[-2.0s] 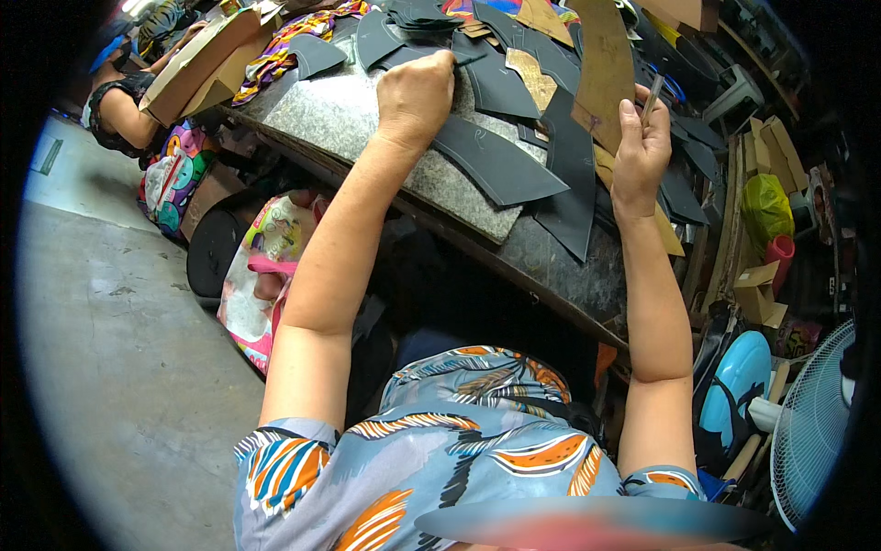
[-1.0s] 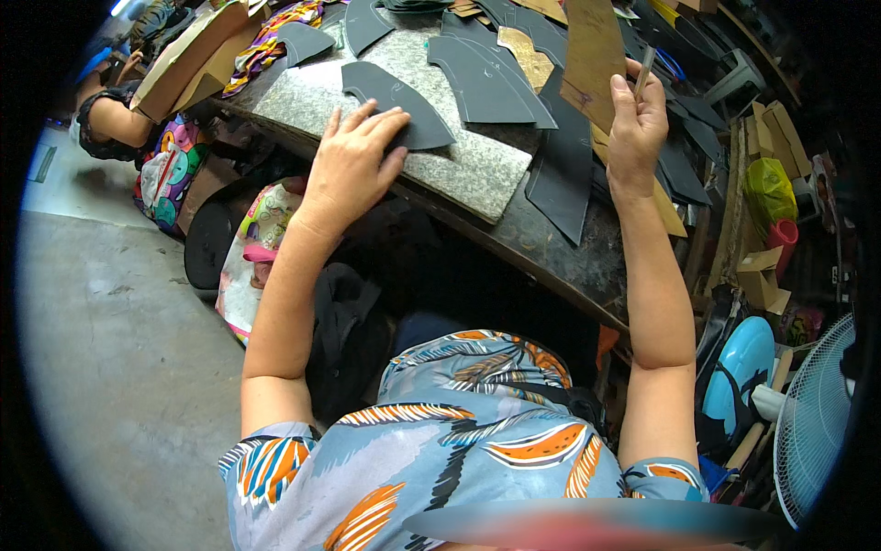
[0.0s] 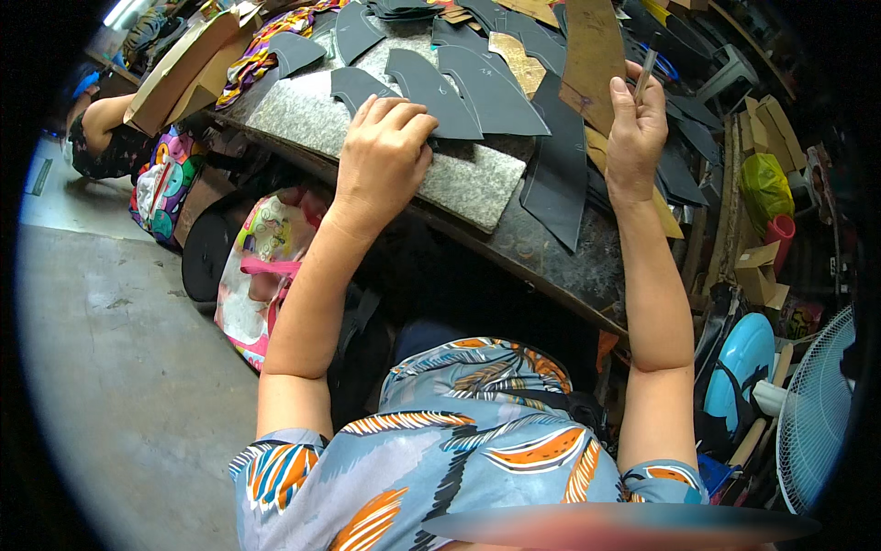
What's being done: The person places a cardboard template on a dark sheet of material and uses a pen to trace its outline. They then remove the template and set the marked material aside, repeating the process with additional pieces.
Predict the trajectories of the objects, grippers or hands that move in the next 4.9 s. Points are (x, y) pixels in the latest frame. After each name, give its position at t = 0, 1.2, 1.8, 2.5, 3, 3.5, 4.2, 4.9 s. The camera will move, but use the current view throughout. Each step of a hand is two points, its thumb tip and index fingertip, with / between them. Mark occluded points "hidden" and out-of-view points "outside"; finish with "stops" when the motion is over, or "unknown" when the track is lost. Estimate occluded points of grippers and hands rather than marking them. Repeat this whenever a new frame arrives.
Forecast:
pen: (644, 76) (692, 79) (679, 70) (655, 108) (634, 137) (627, 144) (651, 124) (648, 112)
curved cardboard template with red mark: (592, 58) (643, 64) (639, 63) (648, 84) (593, 156) (593, 205) stops
long curved cardboard template: (633, 182) (633, 182) (633, 182) (633, 182) (636, 176) (638, 172) (665, 181) (640, 146)
curved dark grey piece: (363, 92) (350, 101) stops
curved dark grey piece: (496, 94) (496, 94) (498, 83) (493, 88) (475, 84) stops
left hand: (419, 140)/(431, 121) (390, 143)/(350, 85) (520, 179)/(537, 121) (548, 209)/(566, 165) (547, 214)/(547, 186) (548, 201)/(560, 162) (547, 201)/(556, 171) (551, 201)/(557, 171)
right hand: (618, 80)/(614, 64) (663, 83)/(663, 72) (660, 81)/(659, 71) (670, 67)/(668, 53) (631, 170)/(621, 158) (621, 178)/(638, 151) (657, 145)/(664, 155) (644, 132)/(656, 128)

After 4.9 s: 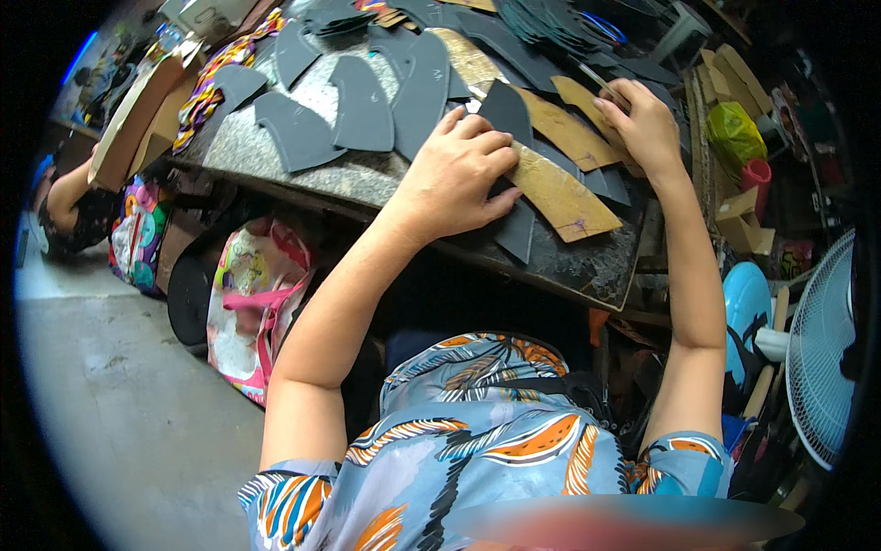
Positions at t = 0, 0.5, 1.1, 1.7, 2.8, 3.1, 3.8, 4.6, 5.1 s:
pen: (599, 80) (571, 118) (624, 77) (397, 127) (405, 94) (409, 105) (406, 105) (423, 111) (417, 112)
curved cardboard template with red mark: (557, 190) (527, 229) stops
long curved cardboard template: (595, 116) (584, 137) stops
curved cardboard template with star mark: (564, 132) (549, 130) (572, 68) (342, 153) (385, 139) (381, 145) (384, 144) (393, 145) (399, 144)
curved dark grey piece: (361, 105) (361, 105) (363, 103) (355, 85) (379, 140) (382, 146) (384, 145) (395, 145) (395, 147)
left hand: (511, 188)/(512, 157) (517, 204)/(518, 185) (355, 152)/(354, 118) (343, 161)/(334, 150) (386, 156)/(351, 123) (388, 158)/(319, 98) (387, 157)/(341, 106) (385, 153)/(349, 112) (406, 162)/(350, 115)
right hand: (597, 101)/(610, 95) (565, 151)/(587, 117) (631, 88)/(633, 78) (415, 149)/(410, 133) (419, 123)/(409, 92) (427, 128)/(418, 100) (422, 126)/(414, 101) (437, 139)/(427, 109) (441, 131)/(429, 103)

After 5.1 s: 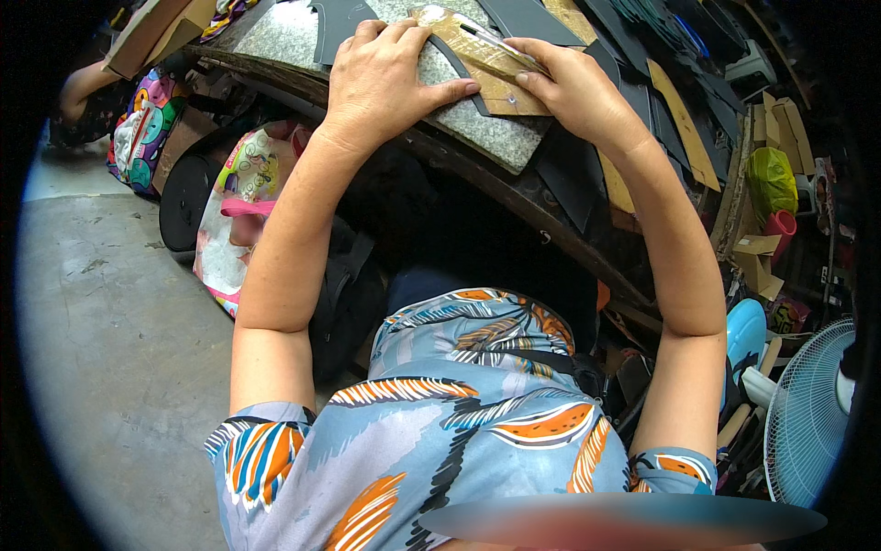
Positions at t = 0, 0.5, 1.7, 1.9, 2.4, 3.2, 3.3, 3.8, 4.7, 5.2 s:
pen: (498, 44) (581, 43) (539, 63) (575, 52) (677, 56) (691, 68) (689, 68) (682, 64) (555, 79) (536, 73)
curved cardboard template with star mark: (490, 63) (494, 62) (487, 48) (503, 19) (609, 9) (631, 6) (630, 5) (606, 8) (492, 69) (488, 69)
curved dark grey piece: (465, 72) (466, 71) (471, 64) (495, 70) (488, 42) (349, 5) stops
curved dark grey piece: (523, 19) (523, 19) (523, 19) (523, 19) (523, 19) (523, 19) (533, 4) (511, 66) (468, 76) (468, 76)
left hand: (474, 89)/(423, 26) (482, 95)/(421, 29) (481, 93)/(421, 17) (490, 86)/(427, 0) (489, 89)/(513, 62) (496, 45)/(508, 11) (512, 41)/(522, 15) (473, 117)/(478, 85) (462, 95)/(442, 48) (464, 94)/(443, 50)
right hand: (520, 70)/(512, 39) (562, 46)/(548, 56) (530, 89)/(552, 75) (556, 68)/(565, 70) (641, 41)/(627, 32) (660, 47)/(650, 34) (658, 49)/(651, 34) (639, 49)/(630, 21) (543, 92)/(527, 74) (538, 97)/(542, 107)

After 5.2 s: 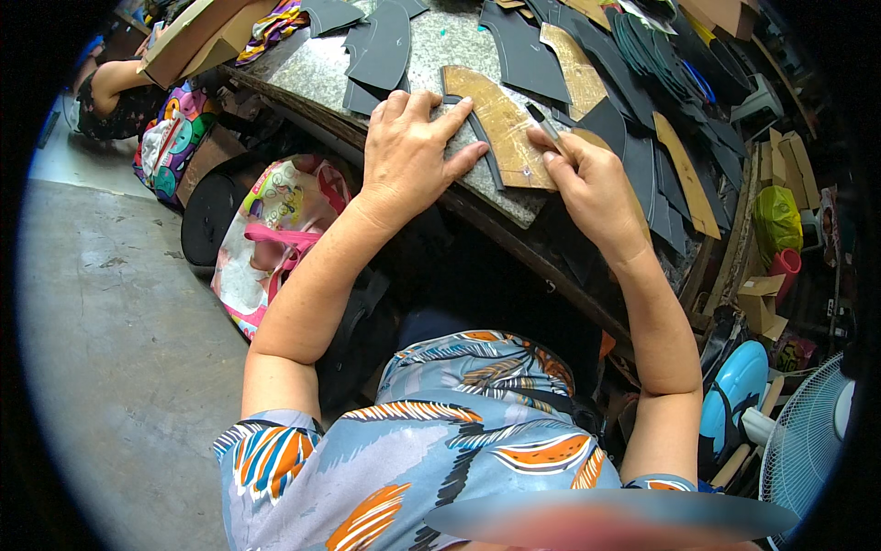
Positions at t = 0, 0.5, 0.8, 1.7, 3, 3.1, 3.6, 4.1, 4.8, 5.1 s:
pen: (548, 129) (545, 129) (546, 128) (531, 130) (632, 125) (624, 126) (617, 118) (611, 112) (623, 101) (665, 112)
curved cardboard template with star mark: (504, 124) (502, 125) (502, 125) (504, 126) (516, 134) (515, 133) (497, 111) (513, 128) (575, 92) (618, 88)
curved dark grey piece: (485, 138) (483, 139) (483, 139) (489, 144) (488, 143) (488, 142) (480, 130) (486, 139) (526, 142) (525, 131)
left hand: (481, 148)/(464, 103) (480, 148)/(463, 102) (479, 148)/(461, 101) (495, 147)/(461, 97) (498, 156)/(459, 99) (497, 155)/(458, 98) (494, 154)/(461, 104) (499, 159)/(467, 102) (501, 151)/(486, 94) (535, 174)/(533, 133)
right hand: (549, 153)/(552, 162) (549, 155)/(540, 141) (549, 155)/(537, 139) (540, 156)/(540, 129) (601, 123)/(585, 121) (596, 127)/(573, 131) (507, 174)/(516, 165) (595, 122)/(575, 120) (597, 109)/(607, 97) (634, 105)/(643, 99)

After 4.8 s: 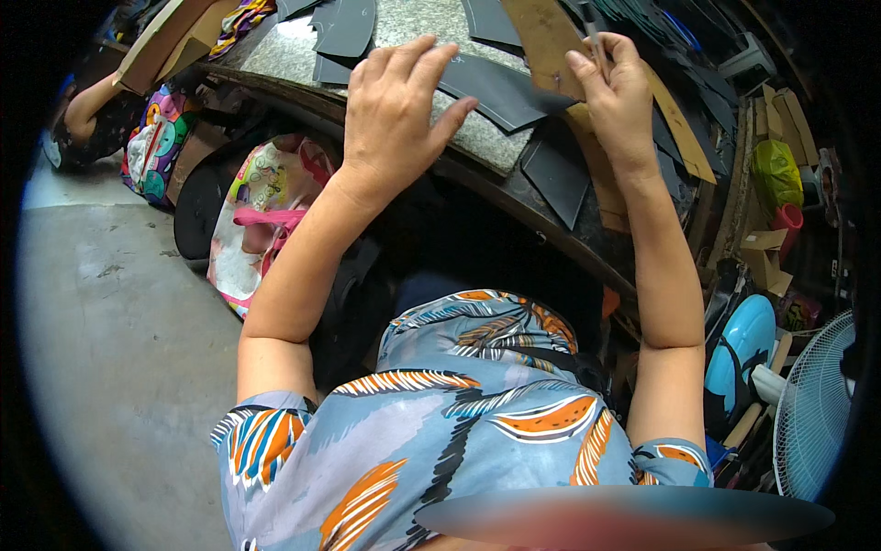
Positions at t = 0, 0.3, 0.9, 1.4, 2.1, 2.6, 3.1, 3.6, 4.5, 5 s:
pen: (597, 44) (643, 52) (686, 64) (695, 59) (685, 55) (677, 52) (680, 64) (625, 50) (538, 70) (536, 67)
curved cardboard template with star mark: (545, 39) (591, 31) (634, 16) (644, 46) (630, 51) (629, 38) (637, 29) (579, 6) (521, 25) (537, 31)
curved dark grey piece: (498, 91) (497, 82) outside outside stops
long curved black piece: (559, 163) (559, 163) (559, 163) (559, 163) (566, 164) (536, 69) (503, 48) (489, 33) (501, 33) (521, 34)
left hand: (474, 103)/(452, 48) (513, 124)/(506, 82) outside (516, 89)/(517, 46) (579, 92)/(571, 49) outside outside outside outside (456, 7)/outside
right hand: (570, 53)/(580, 42) (609, 46)/(618, 41) (651, 46)/(660, 44) (664, 42)/(669, 25) (657, 38)/(666, 23) (649, 41)/(659, 25) (653, 45)/(656, 32) (601, 46)/(612, 22) (554, 76)/(552, 30) (557, 76)/(549, 31)

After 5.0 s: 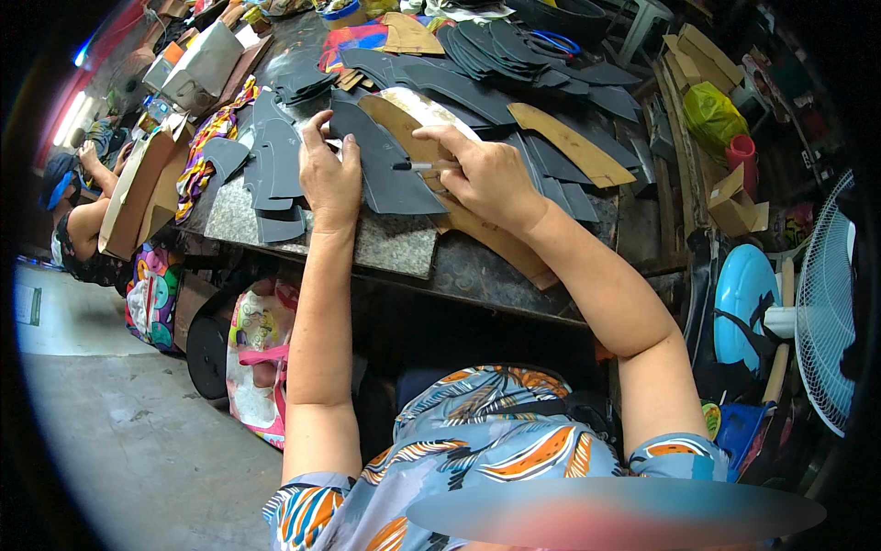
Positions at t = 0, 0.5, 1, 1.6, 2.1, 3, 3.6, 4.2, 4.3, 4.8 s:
pen: (424, 167) (426, 157) (432, 149) (453, 119) (392, 229) (428, 139) (497, 93) (501, 81) (459, 113) (487, 110)
curved dark grey piece: (279, 222) (279, 222) (279, 222) (279, 222) (277, 187) (370, 233) (320, 179) (368, 202) (358, 191) (313, 140)
curved dark grey piece: (268, 182) (268, 182) (268, 182) (268, 182) (302, 169) (341, 164) (374, 174) (439, 167) (417, 204) (428, 172)
curved dark grey piece: (282, 156) (282, 156) (282, 156) (282, 156) (287, 203) (342, 252) (400, 175) (414, 181) (369, 218) (381, 176)
long curved black piece: (381, 163) (385, 178) (388, 205) (335, 209) stops
left hand: (348, 134)/(325, 113) (357, 134)/(345, 121) (396, 142)/(386, 134) (348, 134)/(325, 121) (342, 197)/(313, 181) (369, 178)/(368, 162) (346, 179)/(350, 164) (350, 180)/(359, 173) (363, 180)/(375, 170) (287, 120)/(297, 114)
right hand: (446, 165)/(420, 129) (444, 162)/(431, 143) (453, 155)/(437, 138) (475, 131)/(467, 113) (416, 223)/(403, 208) (409, 175)/(421, 170) (460, 121)/(460, 126) (464, 122)/(457, 120) (440, 149)/(434, 142) (458, 133)/(447, 122)

